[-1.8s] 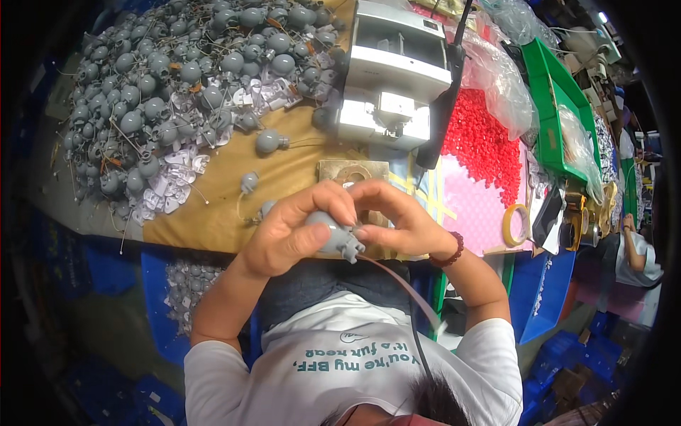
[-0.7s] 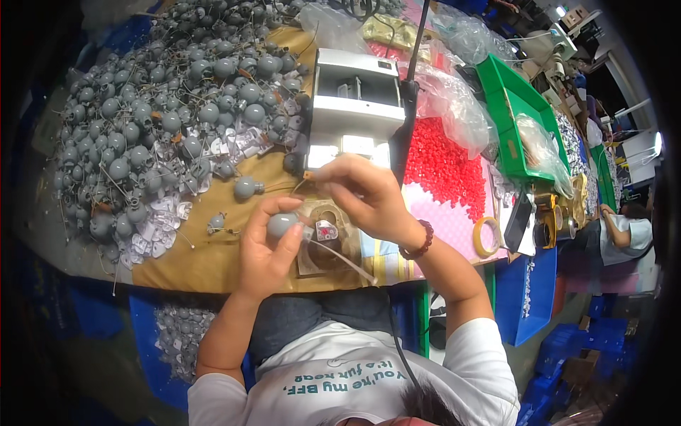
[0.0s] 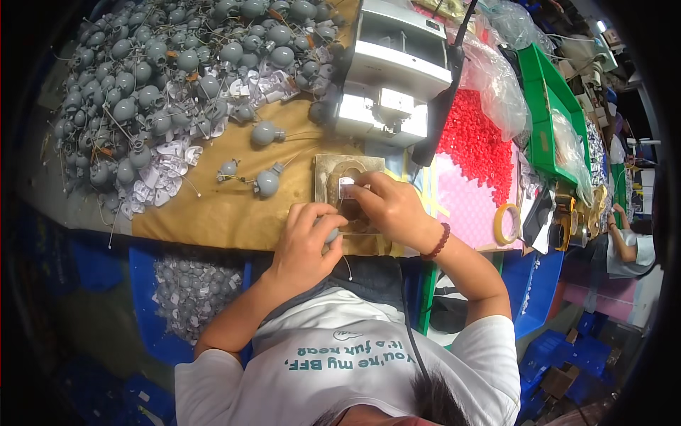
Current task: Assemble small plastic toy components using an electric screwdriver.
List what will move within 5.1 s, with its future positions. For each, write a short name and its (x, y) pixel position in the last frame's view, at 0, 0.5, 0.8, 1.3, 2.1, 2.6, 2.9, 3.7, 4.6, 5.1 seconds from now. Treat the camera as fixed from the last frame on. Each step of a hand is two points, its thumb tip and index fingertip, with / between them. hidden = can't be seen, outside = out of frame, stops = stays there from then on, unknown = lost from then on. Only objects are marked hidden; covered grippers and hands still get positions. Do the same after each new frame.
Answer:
black electric screwdriver: (438, 106) (438, 106) (438, 106) (438, 106) (438, 106) (443, 104) (510, 118) (452, 67) (456, 149) (446, 166)
grey round toy with strings: (330, 233) hidden hidden hidden (346, 183) (352, 179) (353, 179) (355, 181) hidden hidden
left hand: (335, 240)/(340, 225) (327, 220)/(342, 192) (332, 219)/(348, 191) (333, 212)/(348, 189) (335, 212)/(343, 194) (348, 198)/(350, 177) stops
right hand: (363, 207)/(352, 190) (366, 216)/(352, 196) (405, 205)/(397, 182) (400, 167)/(398, 172) (347, 190)/(364, 171) (435, 114)/(460, 98) (464, 109)/(503, 96) (385, 93)/(409, 61) (355, 174)/(382, 114) (351, 183)/(362, 166)

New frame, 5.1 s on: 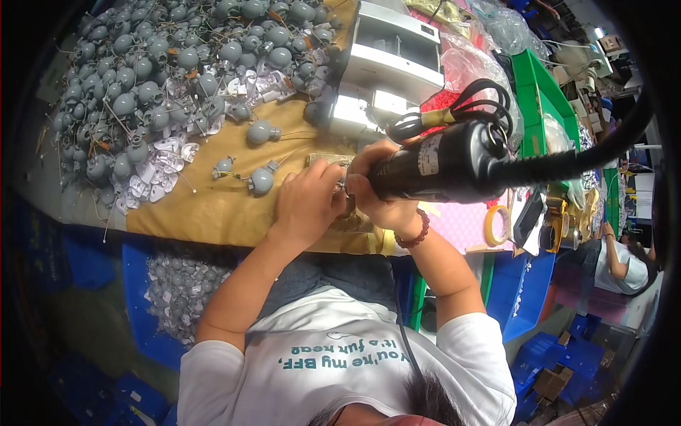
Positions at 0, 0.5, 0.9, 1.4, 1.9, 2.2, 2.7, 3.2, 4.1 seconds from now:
black electric screwdriver: (436, 165) (460, 114) (432, 103) stops
grey round toy with strings: hidden (344, 183) (346, 187) (334, 211) hidden hidden hidden hidden hidden
small white plastic plate: hidden hidden hidden hidden hidden hidden (213, 125) (264, 171) (339, 187)
left hand: (337, 196)/(340, 177) (340, 198)/(340, 175) (338, 200)/(342, 179) (318, 230)/(322, 209) (214, 257)/(214, 246) (207, 140)/(214, 126) (205, 134)/(211, 124) (260, 183)/(258, 170) (278, 202)/(274, 172)
right hand: (344, 181)/(356, 165) (446, 123)/(455, 114) (355, 162)/(354, 158) (370, 151)/(351, 148) (381, 178)/(369, 175) (417, 188)/(409, 183) (455, 167)/(455, 162) (448, 165)/(451, 159) (352, 204)/(346, 192)

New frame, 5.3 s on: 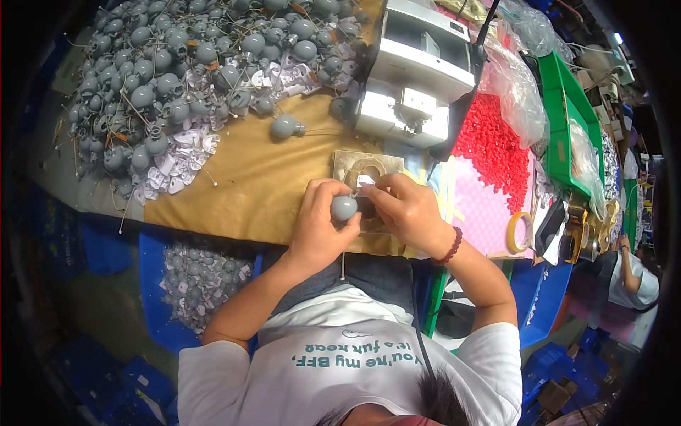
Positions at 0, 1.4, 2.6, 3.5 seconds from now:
black electric screwdriver: (460, 104) (460, 104) (460, 104) (513, 47)
grey round toy with strings: (343, 208) (349, 191) (370, 177) (373, 179)
left hand: (352, 217)/(345, 192) (348, 207)/(364, 190) (363, 197)/(370, 171) (363, 194)/(367, 174)
right hand: (381, 206)/(367, 190) (417, 187)/(414, 176) (420, 156)/(436, 133) (442, 45)/(452, 41)

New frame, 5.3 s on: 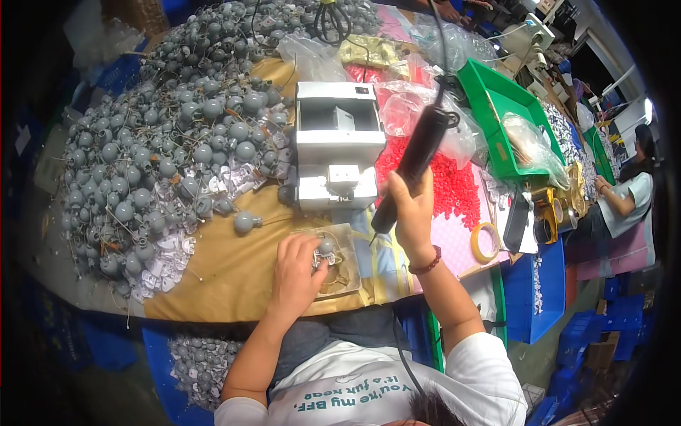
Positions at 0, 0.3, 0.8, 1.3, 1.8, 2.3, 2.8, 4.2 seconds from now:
black electric screwdriver: (415, 162) (382, 162) stops
grey round toy with strings: (322, 252) (328, 253) (325, 253) (320, 280) hidden hidden hidden hidden
grey round toy with strings: (244, 222) (244, 222) (244, 222) (244, 222) (249, 222) (245, 223) (242, 223) (219, 230)
small white plastic plate: hidden hidden hidden hidden hidden (266, 196) (280, 266) (317, 258)
tiny red plastic piece: hidden hidden hidden hidden hidden hidden (406, 193) (318, 258)
left hand: (320, 263)/(316, 244) (322, 270)/(320, 251) (322, 266)/(320, 250) (306, 299)/(308, 282) (252, 229)/(250, 220) (260, 208)/(262, 203) (284, 278)/(278, 268) (228, 242)/(218, 216)
right hand: (387, 181)/(398, 164) (342, 246)/(339, 234) (327, 226)/(321, 227) (361, 217)/(350, 217) (417, 205)/(415, 196) (413, 201)/(407, 192) (415, 202)/(410, 194) (332, 251)/(326, 236)

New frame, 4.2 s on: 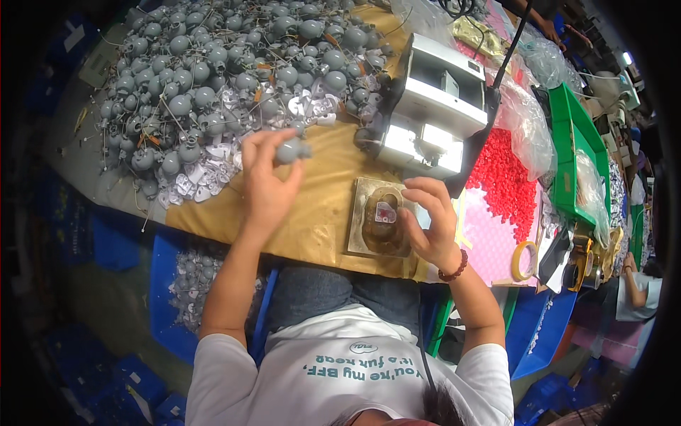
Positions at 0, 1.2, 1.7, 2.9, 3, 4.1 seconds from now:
grey round toy with strings: (287, 150) (341, 251) (354, 242) hidden hidden (385, 206)
left hand: (291, 166)/(292, 135) (342, 255)/(350, 244) (360, 255)/(369, 247) (366, 238)/(385, 213) (366, 239)/(385, 214) (368, 232)/(379, 217)
right hand: (401, 211)/(405, 193) (398, 249)/(392, 235) (396, 223)/(389, 212) (425, 224)/(422, 206) (432, 225)/(428, 206) (390, 217)/(391, 189)

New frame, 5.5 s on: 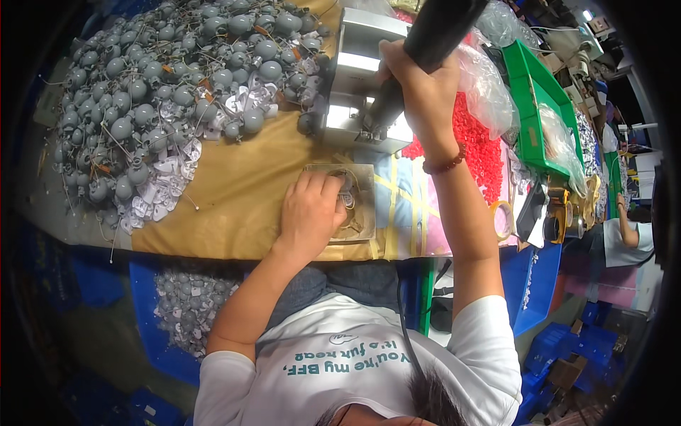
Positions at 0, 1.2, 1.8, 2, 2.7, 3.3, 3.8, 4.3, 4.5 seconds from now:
black electric screwdriver: (431, 43) (430, 174) (450, 118) (424, 109) stops
small white plastic plate: hidden hidden hidden hidden hidden hidden (277, 215) (341, 196) (338, 195)
left hand: (338, 205)/(339, 183) (335, 204)/(339, 185) (337, 204)/(336, 178) (337, 208)/(337, 187) (330, 216)/(332, 192) (195, 180)/(188, 165) (279, 222)/(273, 209) (337, 199)/(334, 172) (277, 146)/(274, 118)
right hand: (381, 50)/(404, 43) (342, 195)/(348, 157) (435, 121)/(442, 115) (384, 171)/(389, 153) (376, 147)/(357, 146) (446, 155)/(445, 145) (446, 155)/(446, 145) (375, 196)/(378, 188) (347, 204)/(345, 198)

